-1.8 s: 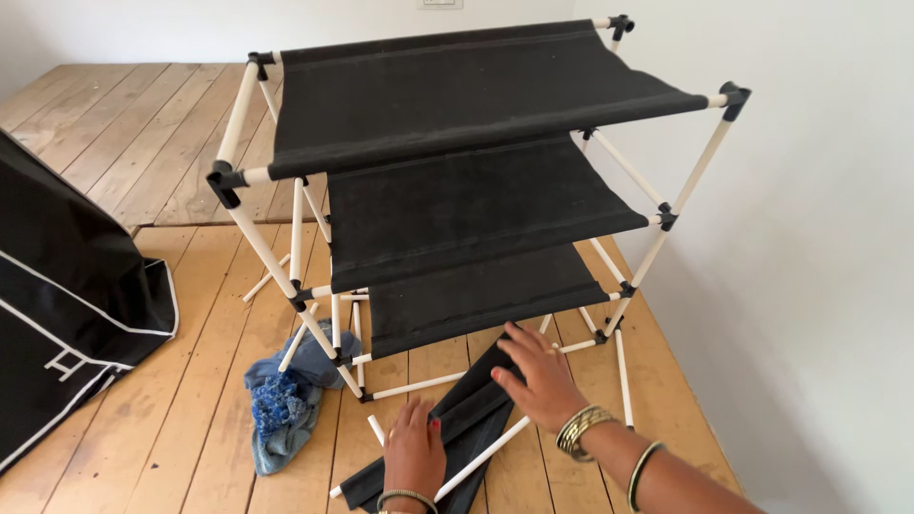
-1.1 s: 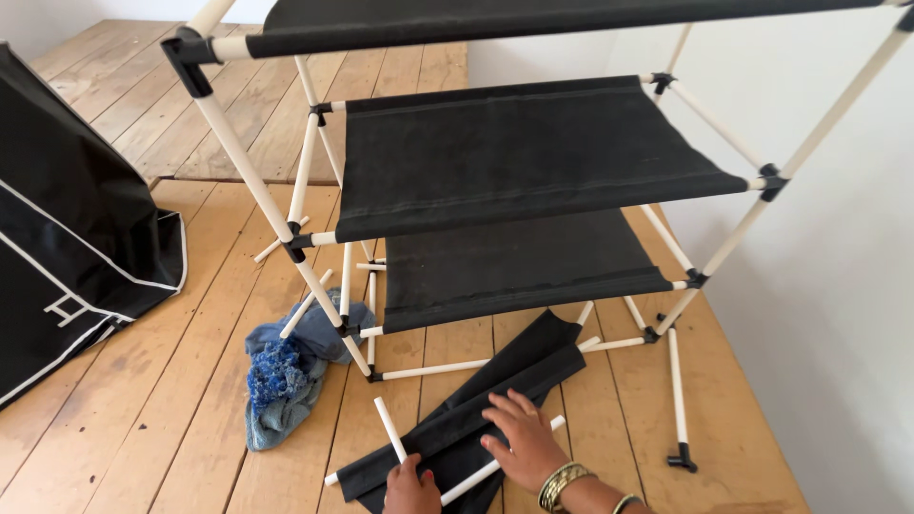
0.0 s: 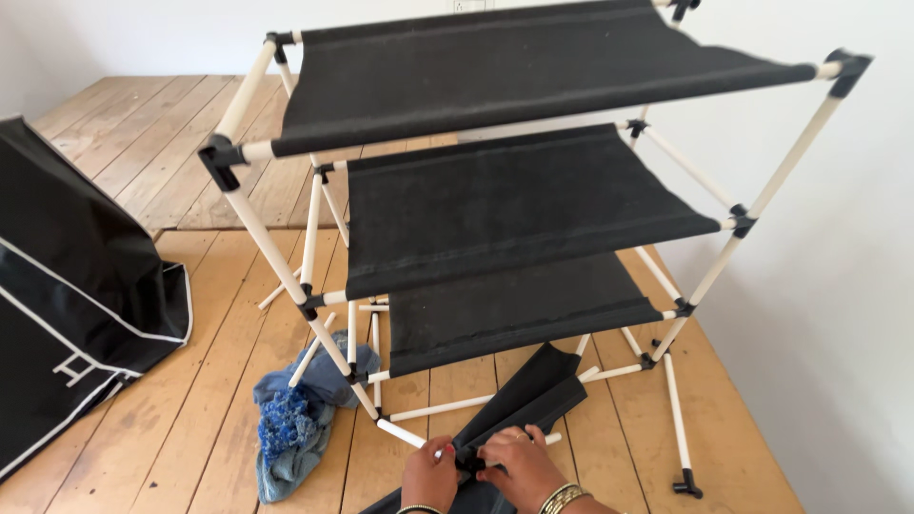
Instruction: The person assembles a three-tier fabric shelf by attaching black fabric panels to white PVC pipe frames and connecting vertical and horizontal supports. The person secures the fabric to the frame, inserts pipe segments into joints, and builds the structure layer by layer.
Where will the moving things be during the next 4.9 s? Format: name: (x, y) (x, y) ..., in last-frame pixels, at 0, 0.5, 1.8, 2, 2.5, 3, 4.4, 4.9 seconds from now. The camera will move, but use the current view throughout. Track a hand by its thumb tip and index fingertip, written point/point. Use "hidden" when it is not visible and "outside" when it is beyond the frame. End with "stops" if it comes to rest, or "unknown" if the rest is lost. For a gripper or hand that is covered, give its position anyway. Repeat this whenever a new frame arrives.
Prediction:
L-shaped white pipes with black corner joint: (466, 458) (480, 408) (537, 134) (543, 74) outside outside (576, 39) (597, 34)
left hand: (450, 447)/(450, 444) (451, 416)/(454, 401) (480, 214)/(472, 213) (474, 152)/(470, 162) (514, 26)/(509, 43) outside (540, 99)/(527, 103) (641, 100)/(629, 70)
right hand: (480, 478)/(481, 461) (497, 422)/(494, 404) (558, 187)/(547, 179) (564, 140)/(552, 137) (646, 52)/(603, 70) (697, 22)/(663, 48) (600, 104)/(602, 96) (701, 75)/(687, 72)

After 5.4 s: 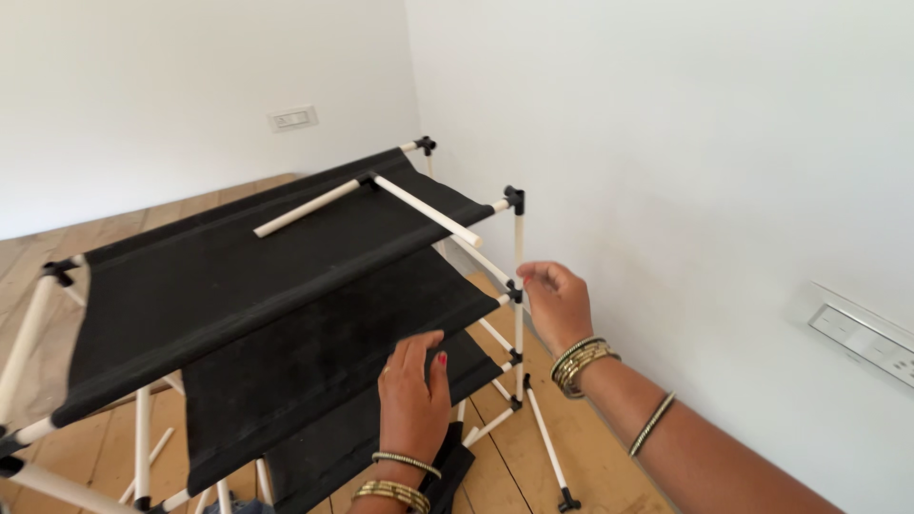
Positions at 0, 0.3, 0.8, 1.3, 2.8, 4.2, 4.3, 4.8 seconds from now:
white pipe with black connectors on both ends: (546, 438) (546, 438) (546, 438) (546, 438) (567, 407) (439, 236) (401, 230) (293, 229)
left hand: (438, 357)/(437, 336) (467, 404)/(467, 381) (500, 450)/(503, 438) (518, 433)/(517, 421) (518, 460)/(517, 447) (465, 318)/(457, 303) (427, 306)/(420, 288) (300, 292)/(301, 278)
right hand: (530, 281)/(519, 276) (560, 335)/(550, 330) (575, 402)/(567, 397) (565, 413)/(559, 409) (580, 475)/(573, 457) (477, 333)/(475, 308) (443, 316)/(440, 290) (336, 280)/(334, 264)

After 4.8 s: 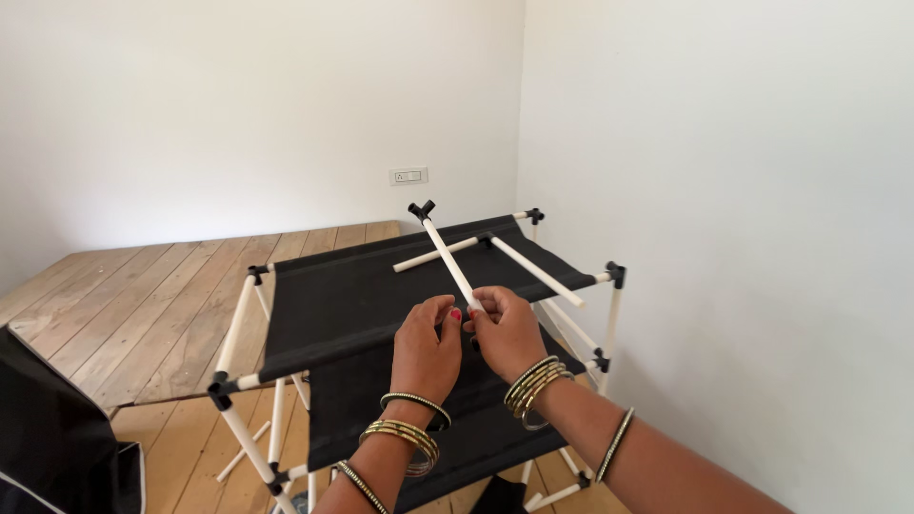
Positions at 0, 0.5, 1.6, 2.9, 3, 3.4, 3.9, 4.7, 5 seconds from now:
white pipe with black connectors on both ends: (450, 263) (420, 260) (439, 269) (439, 269) (439, 269) (439, 269) (439, 269) hidden hidden
left hand: (453, 312)/(451, 301) (405, 309)/(401, 298) (311, 308)/(312, 296) (171, 364)/(177, 350) (175, 365)/(182, 353) (204, 373)/(210, 365) (229, 394)/(233, 385) (264, 440)/(267, 439) (281, 455)/(285, 454)
right hand: (474, 308)/(471, 296) (452, 286)/(451, 275) (362, 285)/(370, 263) (166, 339)/(174, 324) (176, 340)/(184, 326) (228, 361)/(238, 350) (254, 387)/(263, 379) (312, 453)/(321, 447) (343, 479)/(354, 477)

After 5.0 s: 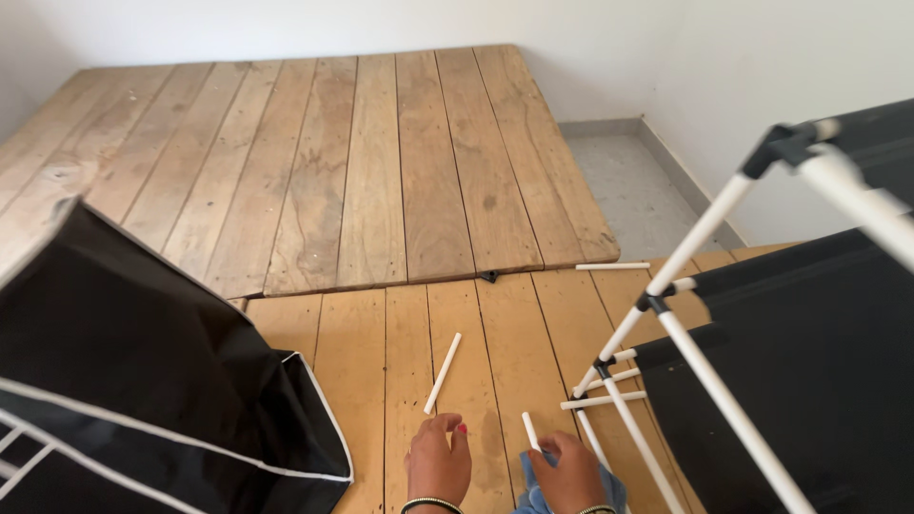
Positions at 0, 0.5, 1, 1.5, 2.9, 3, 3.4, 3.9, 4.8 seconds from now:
short white pipe: (443, 373) (443, 373) (443, 373) (455, 353) (511, 349) (512, 351) (510, 350) (499, 337) (506, 262)
long white pipe: (533, 437) (533, 437) (549, 429) (590, 426) (593, 445) (574, 440) (524, 389) (512, 335) (509, 270)
short white pipe: (603, 400) (603, 400) (603, 400) (603, 400) (589, 432) (571, 428) (537, 369) (513, 318) (512, 255)
left hand: (458, 429)/(457, 423) (471, 409)/(467, 406) (462, 398)/(454, 390) (453, 396)/(439, 384) (513, 391)/(511, 395) (514, 394)/(512, 401) (517, 394)/(511, 405) (500, 379)/(502, 369) (508, 298)/(501, 286)
right hand: (534, 452)/(543, 446) (549, 461)/(569, 451) (559, 465)/(566, 463) (597, 456)/(594, 468) (578, 448)/(562, 455) (567, 446)/(550, 451) (504, 429)/(504, 427) (514, 355)/(502, 359) (563, 273)/(587, 262)

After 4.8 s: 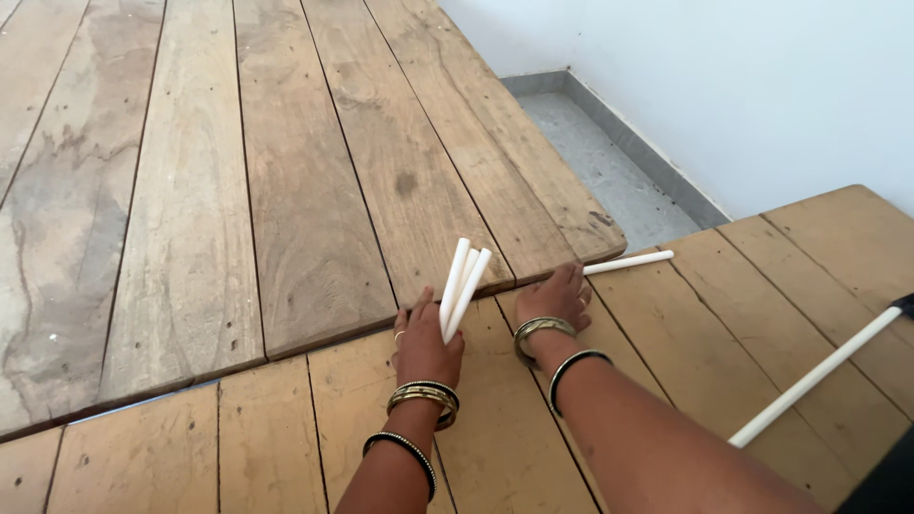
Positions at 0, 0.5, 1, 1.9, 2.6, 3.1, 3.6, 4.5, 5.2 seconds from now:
short white pipe: (451, 291) (456, 290) (461, 322) (403, 294) (381, 252) hidden hidden hidden hidden
long white pipe: (460, 308) (464, 311) (470, 356) (430, 330) hidden hidden hidden hidden hidden
short white pipe: (464, 280) (470, 283) (478, 318) (427, 280) (461, 248) hidden hidden hidden hidden
short white pipe: (626, 263) (619, 260) (634, 280) (538, 385) hidden hidden hidden hidden hidden
small black plastic connector: hidden hidden hidden (431, 357) (467, 375) hidden hidden hidden hidden
left hand: (456, 340)/(442, 319) (458, 341)/(448, 317) (459, 376)/(451, 357) (432, 373)/(406, 343) (512, 366)/(430, 326) unknown
right hand: (536, 285)/(568, 264) (538, 290)/(560, 269) (559, 294)/(563, 291) (493, 273)/(501, 266) (492, 209)/(497, 209) unknown

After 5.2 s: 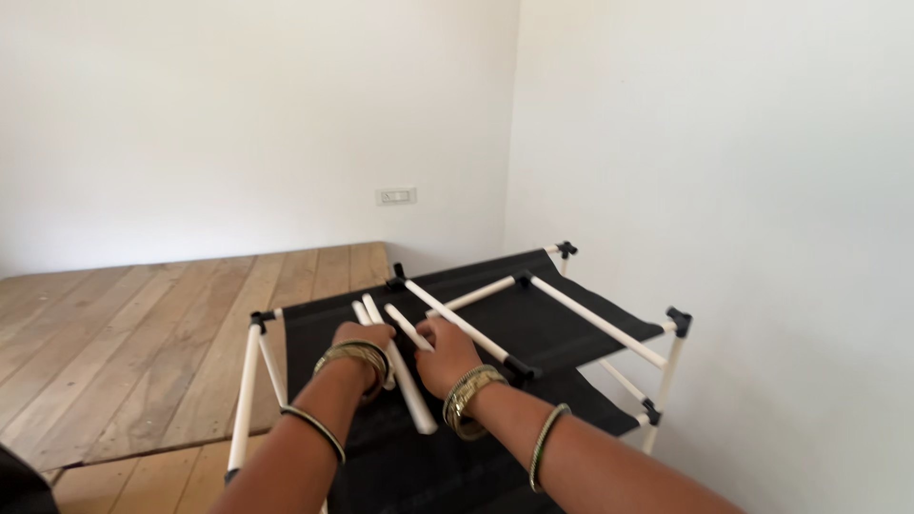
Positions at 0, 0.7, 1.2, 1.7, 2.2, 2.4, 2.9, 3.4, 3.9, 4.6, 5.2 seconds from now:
short white pipe: (363, 317) (368, 333) (368, 349) (375, 348) (373, 346) (367, 338) (248, 286) (232, 261) (239, 264) stops
long white pipe: (398, 366) (406, 362) (427, 361) stops
short white pipe: hidden (384, 326) (400, 345) stops
short white pipe: (411, 331) (412, 339) (407, 320) (410, 325) (411, 320) (414, 297) (349, 325) (312, 335) (316, 349) stops
left hand: (390, 325)/(388, 343) (388, 355)/(365, 354) (374, 372)/(365, 372) (378, 370)/(373, 377) (384, 362)/(359, 374) (381, 355)/(352, 368) (287, 311)/(267, 315) (256, 285)/(252, 289) (258, 288)/(253, 290) (266, 291)/(253, 293) (270, 295)/(256, 292)
right hand: (416, 350)/(416, 330) (424, 371)/(422, 345) (429, 351)/(427, 329) (437, 358)/(426, 339) (436, 351)/(423, 334) (433, 330)/(420, 323) (346, 349)/(340, 345) (306, 360)/(301, 359) (310, 370)/(303, 375) stops

